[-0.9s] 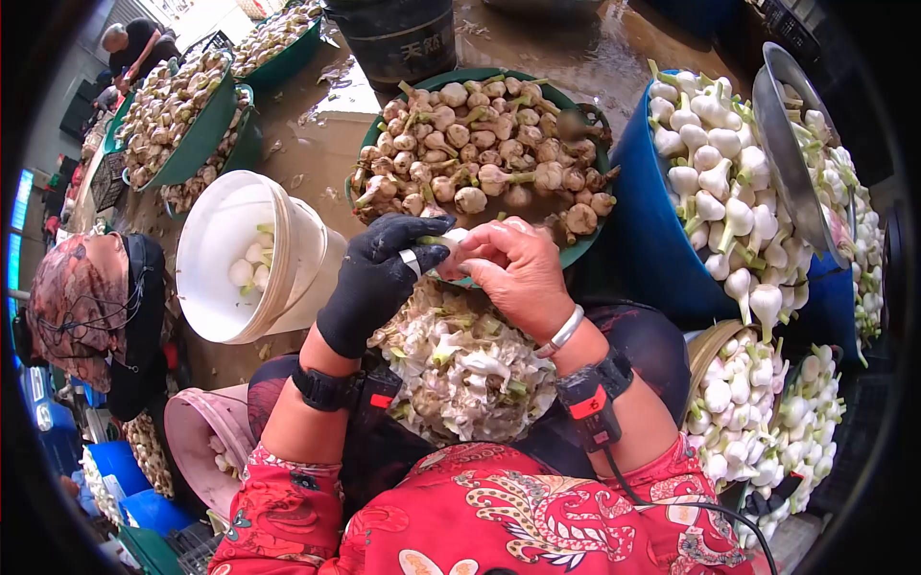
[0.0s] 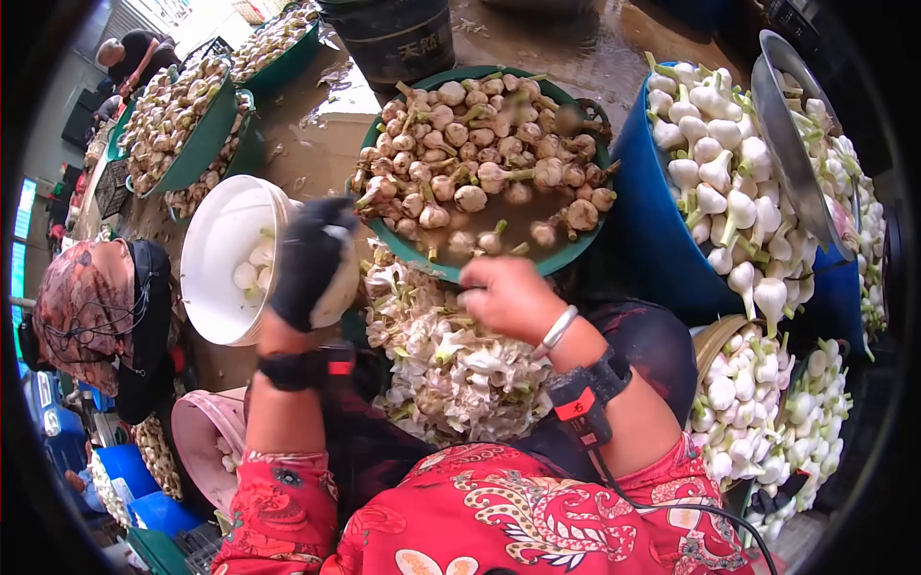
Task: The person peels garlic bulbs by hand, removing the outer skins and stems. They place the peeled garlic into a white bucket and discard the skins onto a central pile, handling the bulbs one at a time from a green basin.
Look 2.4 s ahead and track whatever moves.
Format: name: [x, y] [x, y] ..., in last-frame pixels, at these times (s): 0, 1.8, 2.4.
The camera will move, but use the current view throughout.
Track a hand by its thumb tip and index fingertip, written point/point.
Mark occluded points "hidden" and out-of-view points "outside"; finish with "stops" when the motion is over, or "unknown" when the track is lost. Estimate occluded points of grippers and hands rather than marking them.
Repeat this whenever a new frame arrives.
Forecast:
garlic bulb with green stem: [491, 241] [466, 249] [462, 247]
left hand: [347, 224]/[346, 206] [406, 249]/[406, 237] [427, 242]/[448, 227]
right hand: [472, 300]/[471, 291] [461, 273]/[463, 224] [459, 267]/[460, 222]

